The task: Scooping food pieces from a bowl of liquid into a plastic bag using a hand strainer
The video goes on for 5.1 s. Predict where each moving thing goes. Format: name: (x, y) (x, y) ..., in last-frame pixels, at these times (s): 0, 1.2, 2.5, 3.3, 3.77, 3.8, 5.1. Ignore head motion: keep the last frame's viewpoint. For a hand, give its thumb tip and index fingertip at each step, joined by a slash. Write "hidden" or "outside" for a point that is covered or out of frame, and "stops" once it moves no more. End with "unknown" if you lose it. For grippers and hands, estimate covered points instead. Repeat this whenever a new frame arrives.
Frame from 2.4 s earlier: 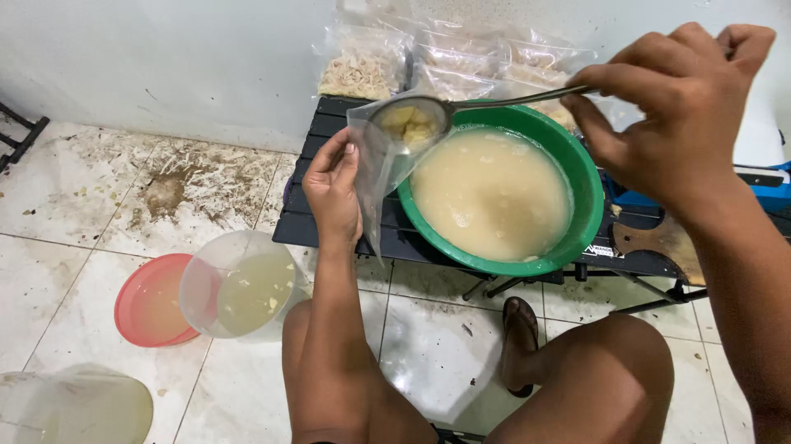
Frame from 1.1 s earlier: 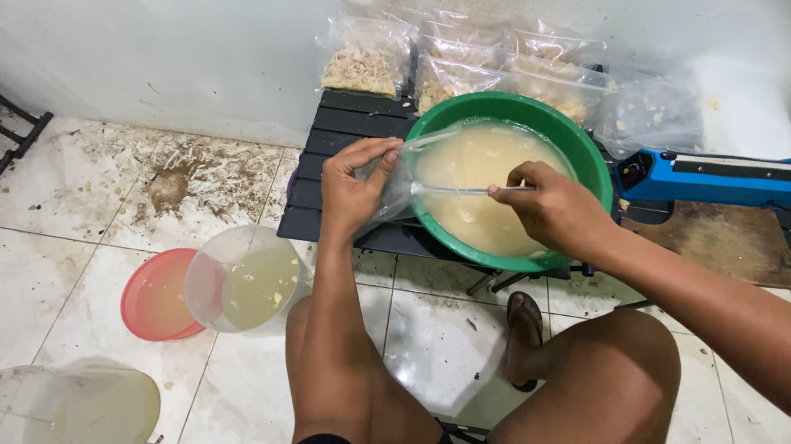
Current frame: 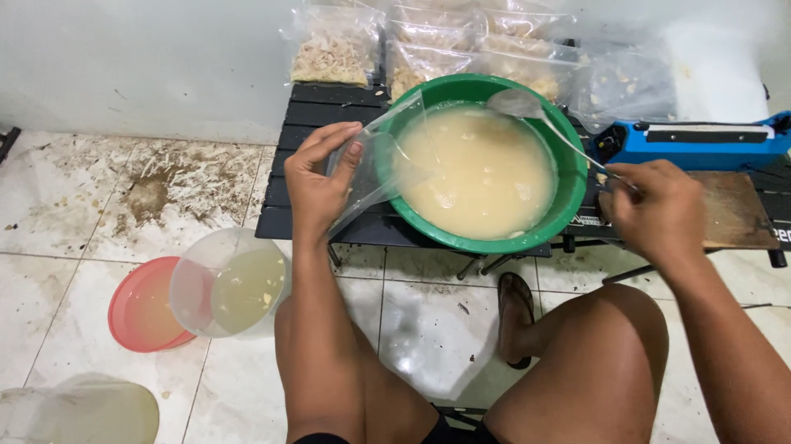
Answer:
metal hand strainer: (544, 120) (500, 167) (498, 210) (499, 187) (499, 185) (496, 186) (504, 185)
right hand: (617, 189)/(609, 166) (586, 199)/(577, 189) (592, 224)/(584, 223) (584, 212)/(577, 207) (585, 210)/(578, 207) (582, 211)/(576, 208) (596, 207)/(588, 206)

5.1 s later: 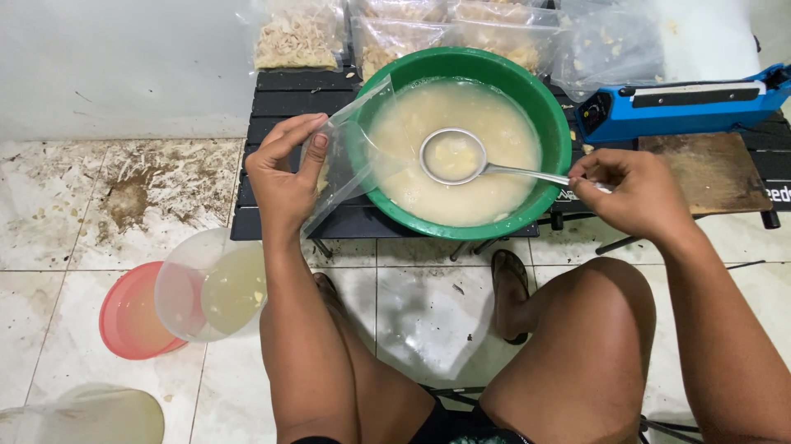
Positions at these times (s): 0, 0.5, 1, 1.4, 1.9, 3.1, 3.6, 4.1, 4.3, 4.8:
metal hand strainer: (484, 166) (480, 171) (491, 163) (490, 159) (481, 168) (483, 157) (496, 139) (501, 127) (534, 84) (499, 141)
right hand: (581, 183)/(572, 182) (577, 184)/(569, 185) (594, 178)/(583, 176) (587, 176)/(582, 174) (581, 182)/(572, 182) (584, 181)/(579, 179) (586, 177)/(595, 169) (577, 174)/(588, 166) (603, 156)/(611, 151) (570, 193)/(568, 192)

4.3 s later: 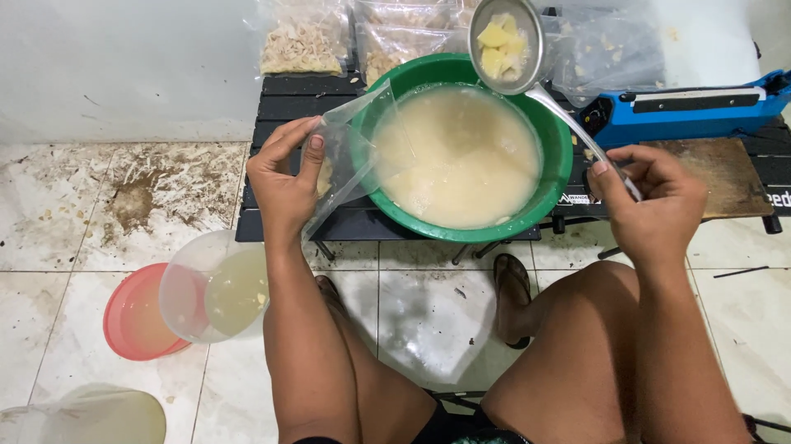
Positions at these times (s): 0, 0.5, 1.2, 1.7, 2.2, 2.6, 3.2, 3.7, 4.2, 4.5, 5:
clear plastic zip bag: (349, 157) (349, 158) (351, 155) (352, 156) (349, 155) (360, 147) stops
metal hand strainer: (534, 89) (500, 145) (495, 138) (494, 139) (502, 128) (489, 154) (500, 147) (511, 143) (512, 136) (505, 142) (505, 147)
left hand: (319, 135)/(319, 121) (320, 137)/(321, 124) (321, 136)/(322, 122) (323, 138)/(324, 126) (325, 137)/(326, 126) (332, 134)/(334, 120) (335, 136)/(338, 122) (336, 137)/(339, 124) (335, 138)/(338, 124) stops
right hand: (603, 160)/(610, 155) (570, 196)/(568, 196) (569, 188)/(568, 187) (565, 188)/(563, 189) (577, 182)/(574, 180) (557, 198)/(562, 197) (565, 200)/(567, 197) (576, 193)/(576, 189) (576, 197)/(577, 191) (570, 197)/(572, 191) (569, 198)/(570, 193)

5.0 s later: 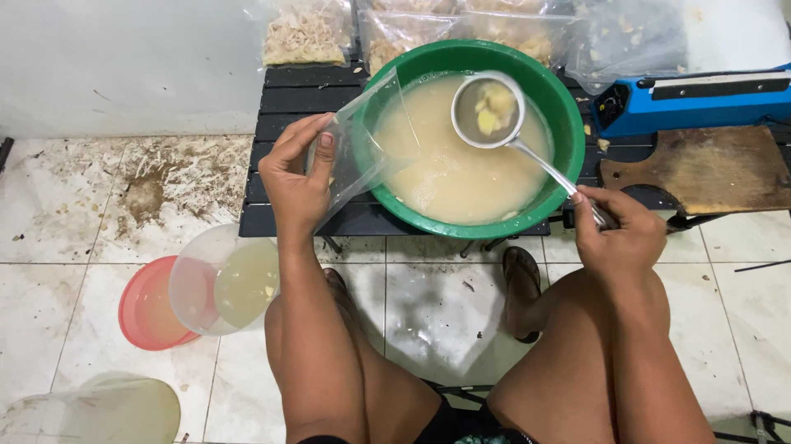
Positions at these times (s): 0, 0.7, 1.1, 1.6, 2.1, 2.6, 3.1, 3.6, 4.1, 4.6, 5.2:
clear plastic zip bag: (363, 143) (355, 140) (356, 140) (357, 140) (357, 139) (355, 139) (354, 139) (353, 139) (353, 139) (340, 147) (333, 145)
metal hand strainer: (513, 141) (517, 132) (513, 136) (517, 136) (520, 132) (517, 137) (518, 132) (516, 132) (521, 134) (464, 91) (369, 130)
left hand: (329, 133)/(331, 119) (316, 131)/(316, 114) (316, 130)/(314, 115) (317, 132)/(315, 114) (318, 132)/(315, 116) (314, 129)/(311, 113) (313, 130)/(310, 113) (312, 132)/(310, 115) (313, 131)/(308, 112) (307, 130)/(302, 111) (299, 127)/(298, 108)
right hand: (580, 194)/(581, 188) (582, 190)/(583, 186) (579, 191)/(582, 184) (582, 190)/(581, 184) (584, 192)/(587, 185) (582, 196)/(584, 190) (584, 192)/(586, 187) (582, 193)/(584, 187) (589, 193)/(592, 185) (577, 151)/(579, 146) (503, 135)/(477, 142)

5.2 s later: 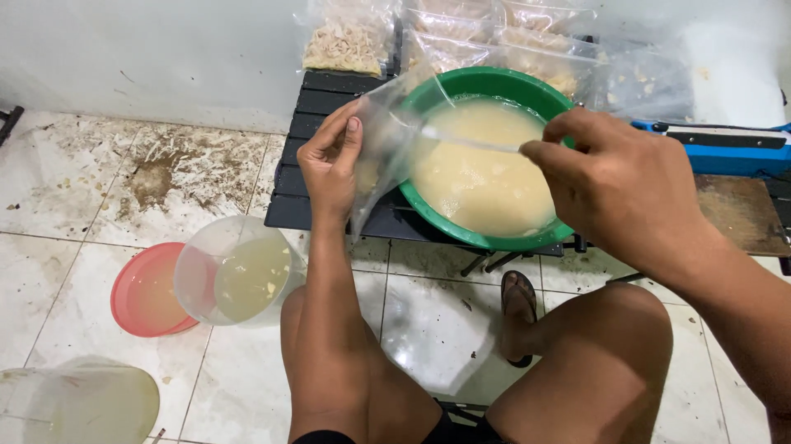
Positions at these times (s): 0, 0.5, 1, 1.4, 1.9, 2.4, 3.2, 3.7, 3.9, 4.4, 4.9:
metal hand strainer: (429, 132) (430, 129) (436, 132) (430, 130) (450, 114) (565, 115) (556, 131) (557, 167) (546, 184) (517, 210) (515, 202)
left hand: (358, 123)/(359, 106) (356, 121)/(363, 107) (369, 126)/(376, 117) (369, 128)/(376, 121) (350, 118)/(356, 106) (356, 118)/(362, 105) (356, 119)/(362, 107) (358, 120)/(363, 108) stops
right hand: (554, 150)/(530, 154) (579, 144)/(536, 154) (578, 141)/(541, 150) (587, 145)/(536, 153) (576, 160)/(569, 146) (666, 167)/(669, 160) (642, 152)/(642, 145) (658, 176)/(653, 170) (649, 192)/(642, 183) (617, 210)/(606, 206) (609, 214)/(607, 207)

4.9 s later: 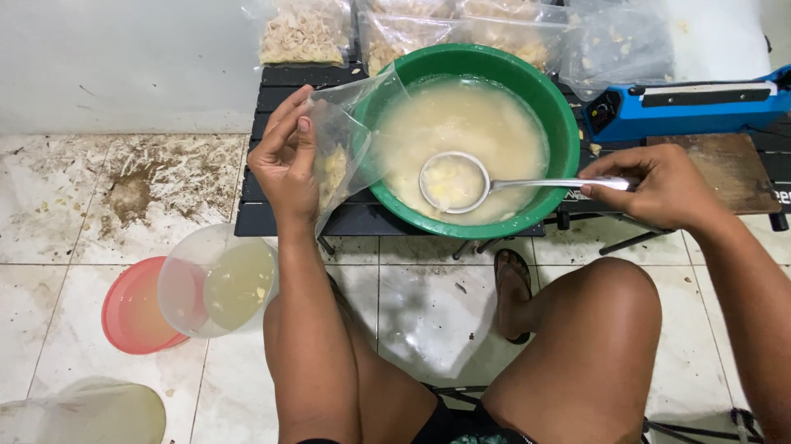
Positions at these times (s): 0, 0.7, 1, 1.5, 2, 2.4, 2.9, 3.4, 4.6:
metal hand strainer: (488, 185) (493, 167) (495, 166) (492, 164) (489, 164) (487, 158) (490, 162) (497, 160) (494, 116)
right hand: (584, 190)/(583, 182) (584, 188)/(582, 176) (586, 190)/(582, 178) (582, 189)/(579, 180) (573, 185)/(571, 175) (573, 183)/(569, 174) (577, 182)/(575, 171) (580, 184)/(580, 175) (569, 139)/(569, 128)

